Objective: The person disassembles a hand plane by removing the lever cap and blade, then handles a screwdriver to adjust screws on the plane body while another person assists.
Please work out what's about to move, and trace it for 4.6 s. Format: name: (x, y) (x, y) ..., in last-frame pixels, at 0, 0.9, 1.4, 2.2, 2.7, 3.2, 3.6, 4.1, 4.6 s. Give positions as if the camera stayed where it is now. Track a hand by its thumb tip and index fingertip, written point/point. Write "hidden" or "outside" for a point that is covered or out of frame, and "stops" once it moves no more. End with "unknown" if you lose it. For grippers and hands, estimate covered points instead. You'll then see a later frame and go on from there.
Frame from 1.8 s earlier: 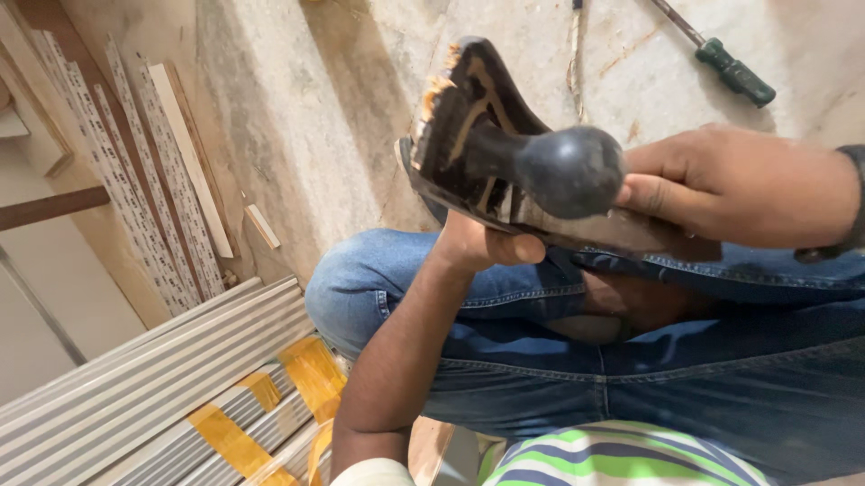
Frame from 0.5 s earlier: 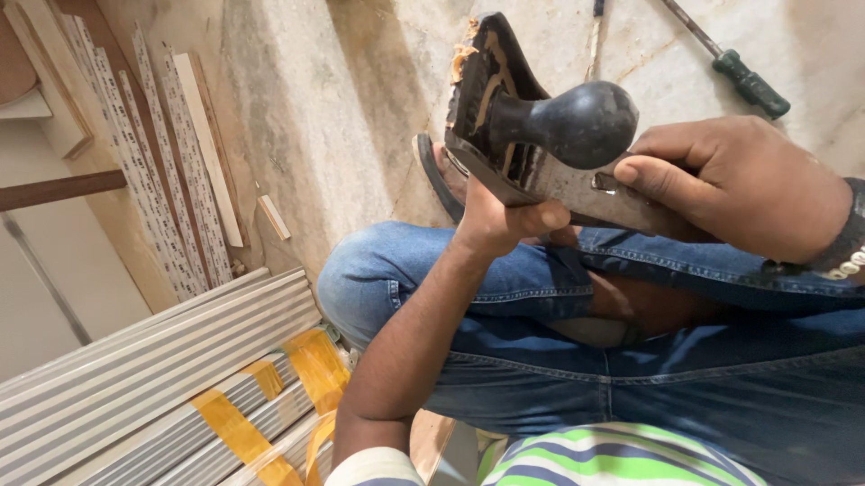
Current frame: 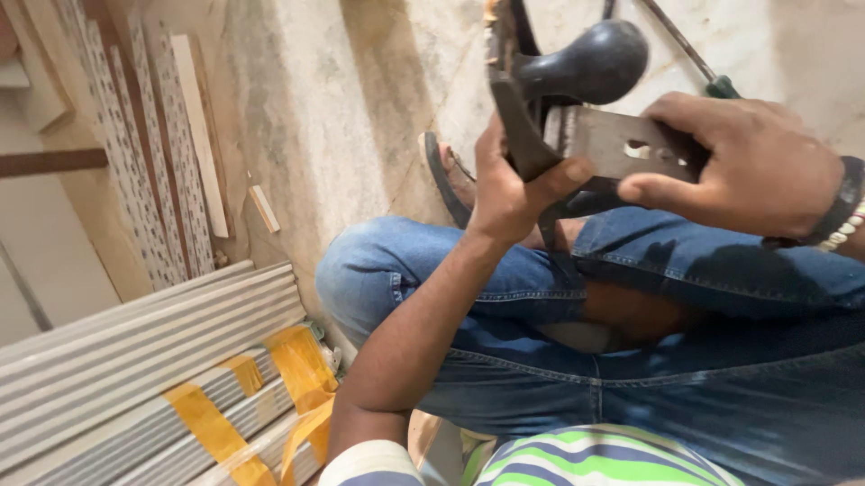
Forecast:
hand plane body with black knob and handle: (534, 142) (519, 151) (525, 145) (504, 53) (496, 41) (498, 31) (511, 32) (494, 54) (494, 54)
slotted plane blade with chip breaker: (632, 149) (630, 138) (634, 114) outside outside outside outside (661, 75) (571, 62)
left hand: (588, 169)/(560, 109) (590, 172)/(565, 117) (589, 168)/(558, 97) outside/(511, 5) (512, 5)/(504, 20) (533, 39)/(499, 34) (530, 50)/(497, 44) (645, 31)/(690, 31) (518, 17)/(597, 13)
right hand: (625, 195)/(656, 138) (616, 180)/(608, 100) (636, 153)/(637, 79) outside (781, 1)/outside (774, 4)/outside (766, 11)/outside (675, 107)/(658, 98) (708, 116)/(752, 75)

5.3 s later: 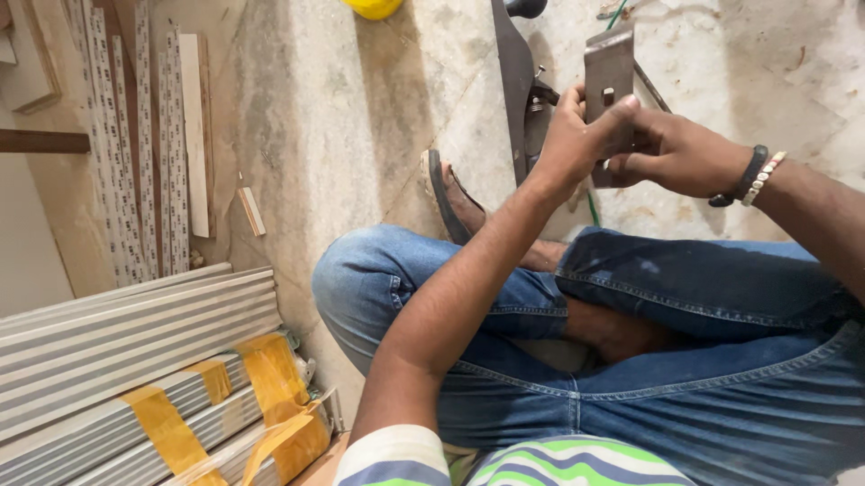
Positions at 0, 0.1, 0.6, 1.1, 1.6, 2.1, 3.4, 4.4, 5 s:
slotted plane blade with chip breaker: (611, 103) (606, 108) (568, 100) (536, 27) (509, 59) (522, 75) (513, 85) (516, 88) (527, 86)
green-handled screwdriver: (662, 105) (662, 105) (660, 102) (717, 60) (690, 101) (693, 100) (692, 107) (679, 131) (687, 123)
left hand: (627, 99)/(605, 94) (630, 102)/(599, 91) (546, 53)/(598, 60) (563, 26)/outside (474, 7)/outside (552, 28)/(527, 26) (462, 13)/(569, 1) (460, 30)/(573, 43) (493, 26)/(575, 41)
right hand: (618, 165)/(609, 144) (628, 178)/(619, 155) (691, 140)/(709, 129) (800, 95)/(761, 105) (784, 121)/(741, 112) (778, 128)/(747, 106) (779, 140)/(756, 116) (769, 143)/(727, 131) (786, 137)/(729, 116)

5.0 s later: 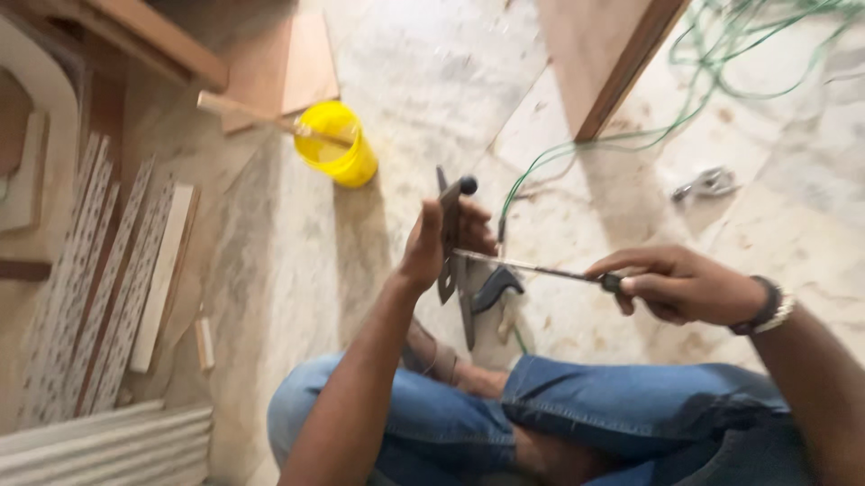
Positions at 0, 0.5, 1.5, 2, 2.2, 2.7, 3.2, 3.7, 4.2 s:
slotted plane blade with chip breaker: (449, 243) (441, 245) (441, 246) (431, 241) (432, 239) (438, 250) (437, 246) (438, 247) (445, 249)
green-handled screwdriver: (561, 273) (535, 275) (552, 270) (555, 284) (556, 283) (551, 292) (561, 289) (568, 291) (565, 300)
left hand: (422, 205)/(482, 216) (422, 202)/(465, 224) (407, 195)/(467, 217) (392, 196)/(459, 216) (399, 202)/(461, 220) (421, 210)/(465, 231) (401, 208)/(462, 223) (403, 212)/(463, 223) (430, 225)/(475, 238)
right hand: (624, 285)/(590, 270) (589, 293)/(560, 279) (590, 295)/(583, 272) (605, 304)/(591, 280) (605, 294)/(586, 276) (585, 320)/(574, 293) (625, 315)/(603, 289) (629, 307)/(609, 293) (610, 320)/(592, 302)

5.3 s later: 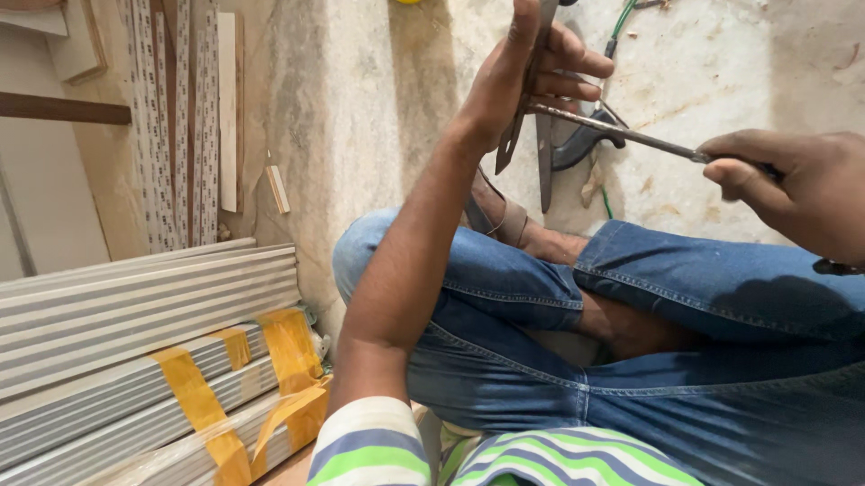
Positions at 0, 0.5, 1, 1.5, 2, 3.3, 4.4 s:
slotted plane blade with chip breaker: (524, 88) (529, 91) (522, 89) (525, 86) (528, 72) (597, 103) (634, 70)
green-handled screwdriver: (662, 144) (699, 116) (684, 115) (693, 118) (776, 86) (748, 108) (748, 108)
left hand: (515, 21)/(571, 57) (523, 17)/(573, 53) (507, 6)/(565, 38) (501, 6)/(567, 36) (467, 6)/outside (527, 53)/(642, 34) (616, 84)/(650, 29)
right hand: (715, 177)/(714, 157) (729, 146)/(758, 112) (741, 145)/(725, 111) (745, 147)/(736, 116) (794, 120)/(811, 97) (598, 193)/(622, 137) (608, 198)/(619, 130)

